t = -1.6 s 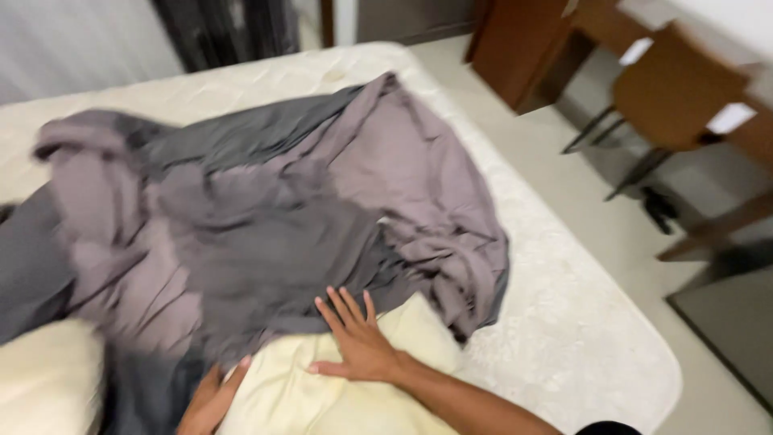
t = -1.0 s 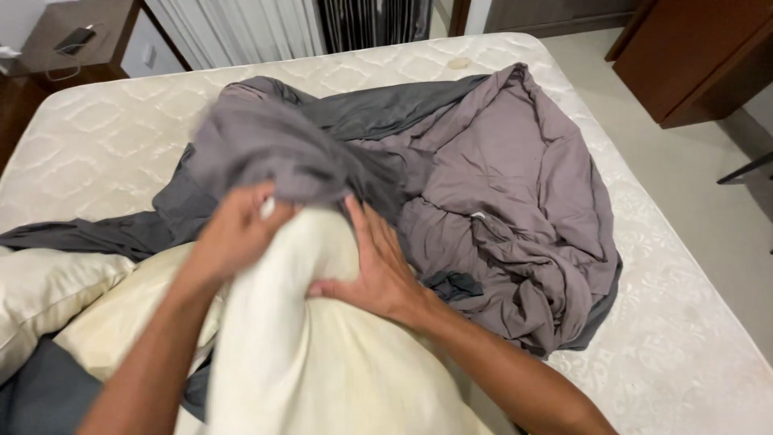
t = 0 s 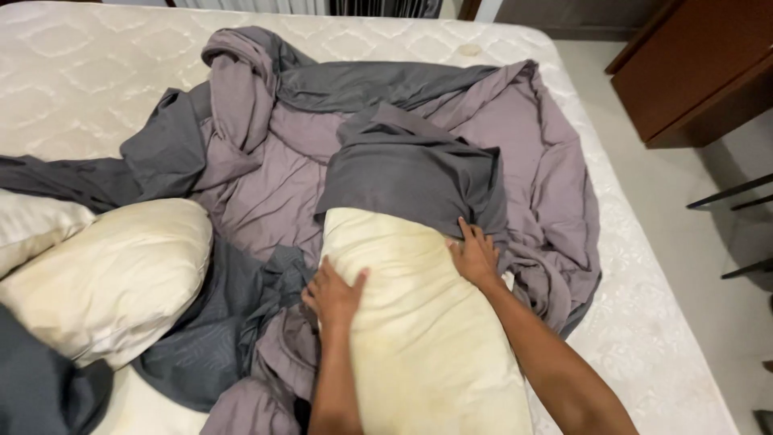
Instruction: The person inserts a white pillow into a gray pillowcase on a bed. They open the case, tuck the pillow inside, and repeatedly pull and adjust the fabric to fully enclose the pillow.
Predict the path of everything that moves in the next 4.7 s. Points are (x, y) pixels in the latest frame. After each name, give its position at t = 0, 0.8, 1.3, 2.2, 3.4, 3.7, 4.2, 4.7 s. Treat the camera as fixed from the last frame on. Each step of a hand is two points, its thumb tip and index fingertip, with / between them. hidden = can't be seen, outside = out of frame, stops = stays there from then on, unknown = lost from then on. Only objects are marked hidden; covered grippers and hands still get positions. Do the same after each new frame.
cream-white pillow: (417, 320) (388, 352) (386, 355) (400, 362) (395, 356) (394, 351) (385, 361) (388, 337)
gray pillowcase: (411, 175) (378, 205) (377, 215) (368, 225) (377, 230) (373, 226) (371, 235) (372, 226)
left hand: (366, 272)/(326, 257) (330, 326)/(318, 312) (322, 260)/(323, 262) (359, 301)/(346, 283) (348, 271)/(344, 280) (352, 277)/(345, 286) (347, 268)/(331, 249) (335, 260)/(329, 267)
right hand: (448, 246)/(463, 220) (444, 287)/(442, 279) (449, 307)/(454, 306) (457, 251)/(460, 253) (483, 226)/(483, 221) (446, 213)/(461, 197) (434, 256)/(439, 259) (444, 212)/(450, 182)

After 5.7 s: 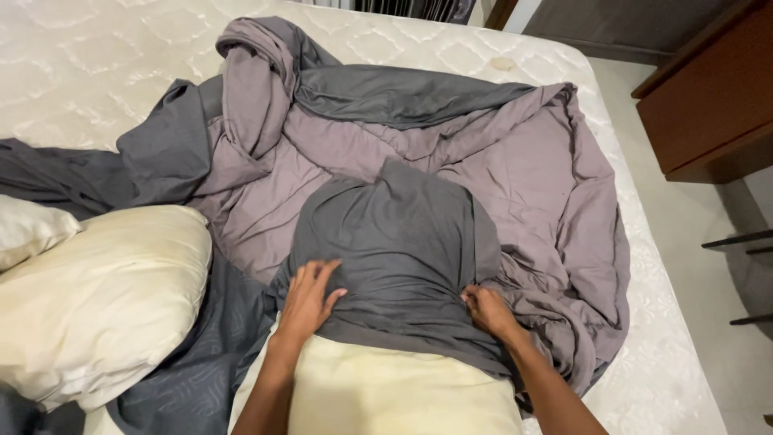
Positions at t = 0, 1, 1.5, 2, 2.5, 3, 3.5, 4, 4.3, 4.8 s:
cream-white pillow: (393, 387) (381, 382) outside outside (310, 418) (319, 406) (290, 418) (289, 418) (292, 430) outside
gray pillowcase: (396, 266) (387, 259) (343, 307) (360, 307) (365, 297) (348, 296) (331, 301) (342, 304) (345, 309) (345, 318)
left hand: (343, 286)/(336, 267) (315, 309)/(304, 308) (382, 395)/(362, 386) (272, 334)/(263, 340) (303, 328)/(286, 335) (305, 364)/(300, 368) (244, 272)/(227, 271) (234, 262)/(242, 252) (224, 317)/(219, 304) (281, 382)/(278, 384)
right hand: (468, 296)/(469, 294) (443, 291)/(466, 270) (307, 329)/(320, 256) (356, 387)/(340, 380) (340, 396)/(354, 384) (363, 346)/(363, 323) (339, 331)/(346, 327) (335, 344)/(350, 324) (335, 332)/(342, 324) (349, 336)/(356, 334)

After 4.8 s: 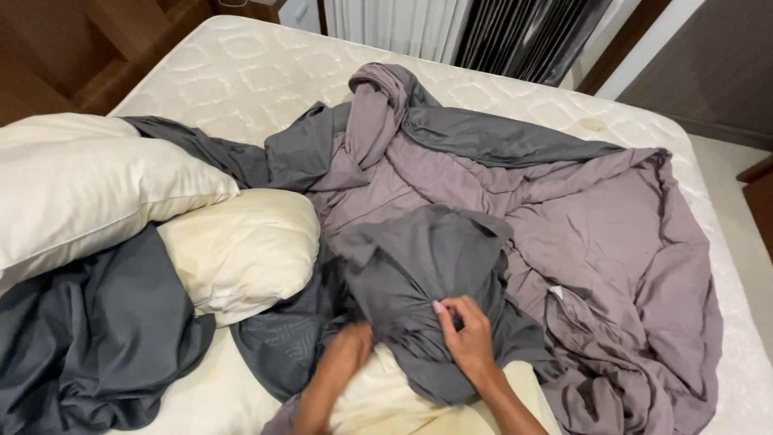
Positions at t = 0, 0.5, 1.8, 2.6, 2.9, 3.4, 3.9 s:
cream-white pillow: (386, 405) (421, 432) (481, 374) (444, 384) (442, 388) outside outside
gray pillowcase: (432, 296) (417, 290) (468, 241) (451, 257) (463, 271) (462, 302) (441, 318)
left hand: (367, 341)/(364, 342) (360, 340)/(364, 353) (412, 308)/(392, 301) (436, 338)/(424, 324) (427, 288)/(413, 266) (411, 390)/(422, 365) (426, 421)/(413, 403)
right hand: (438, 306)/(443, 307) (416, 392)/(432, 320) (497, 292)/(495, 249) (502, 323)/(512, 273) (490, 338)/(490, 315) (522, 378)/(505, 374) (495, 302)/(497, 313)

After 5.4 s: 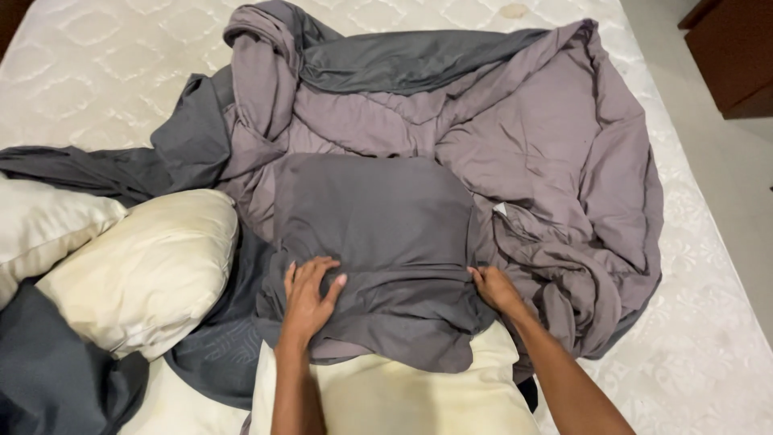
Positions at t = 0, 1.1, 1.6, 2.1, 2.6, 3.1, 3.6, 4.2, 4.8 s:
cream-white pillow: (393, 396) (381, 386) (396, 392) (402, 393) (365, 385) (320, 377) (385, 359) (436, 327) (422, 353)
gray pillowcase: (377, 256) (374, 247) (379, 255) (394, 261) (391, 260) (311, 197) (383, 195) (407, 191) (389, 228)
left hand: (338, 272)/(332, 263) (307, 279)/(308, 281) (380, 322)/(369, 305) (373, 314)/(364, 318) (331, 302)/(304, 306) (360, 182)/(324, 176) (464, 329)/(475, 292) (392, 271)/(366, 252) (399, 303)/(390, 290)
right hand: (471, 268)/(479, 278) (417, 273)/(417, 262) (440, 282)/(442, 282) (455, 287)/(464, 289) (385, 368)/(407, 332) (406, 277)/(392, 206) (405, 242)/(437, 173) (436, 253)/(461, 185) (455, 265)/(476, 221)

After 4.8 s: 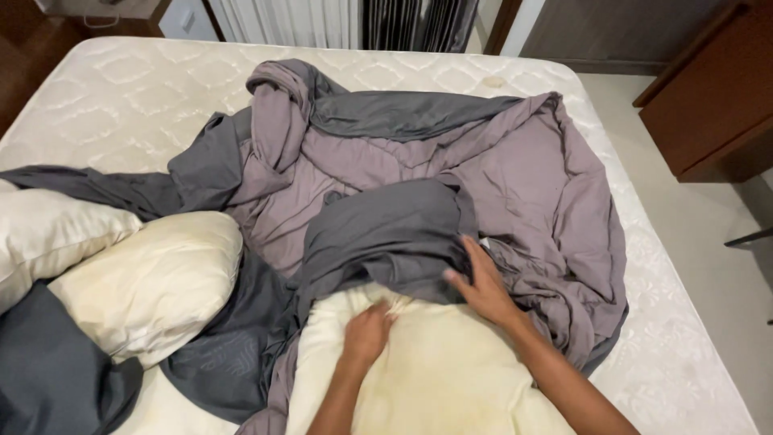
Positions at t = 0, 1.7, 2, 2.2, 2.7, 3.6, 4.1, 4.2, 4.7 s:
cream-white pillow: (417, 362) (478, 351) (491, 382) (460, 395) outside outside outside outside outside
gray pillowcase: (386, 242) (390, 272) (391, 281) (400, 264) (421, 292) (404, 302) (401, 310) (400, 306) (398, 304)
left hand: (394, 315)/(385, 303) (404, 368)/(405, 358) unknown
right hand: (448, 276)/(466, 236) (417, 190)/(420, 182) (468, 229)/(476, 222) (476, 252)/(484, 249) (488, 287)/(503, 260) (472, 304)/(477, 300) (476, 306)/(482, 303) (478, 305)/(485, 301) (518, 320)/(523, 309)

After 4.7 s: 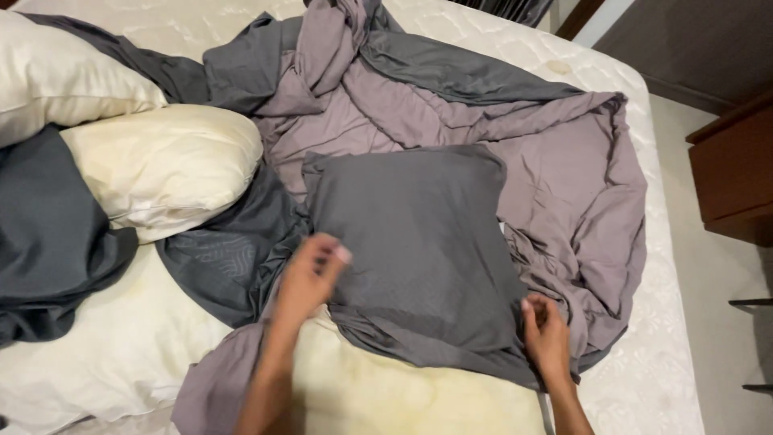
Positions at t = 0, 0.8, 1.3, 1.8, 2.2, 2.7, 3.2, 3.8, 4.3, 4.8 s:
cream-white pillow: (411, 396) (406, 330) (396, 331) (407, 345) (384, 366) (429, 379) (429, 399) (417, 408) (412, 385) (378, 374)
gray pillowcase: (417, 254) (462, 199) (440, 196) (444, 207) (432, 224) (444, 232) (446, 245) (449, 258) (440, 244) (443, 251)
left hand: (352, 267)/(339, 253) (389, 212)/(377, 192) (350, 273)/(356, 252) (369, 277)/(370, 262) (318, 319)/(330, 289) (331, 322)/(341, 278) (353, 337)/(365, 313) (384, 314)/(376, 285) (361, 312)/(347, 301) (380, 223)/(354, 212)
right hand: (525, 303)/(532, 296) (494, 242)/(512, 226) (466, 274)/(465, 271) (489, 297)/(500, 285) (411, 344)/(413, 277) (543, 361)/(534, 340) (541, 402)/(528, 387) (556, 348)/(543, 337) (507, 292)/(537, 288) (527, 252)/(526, 252)

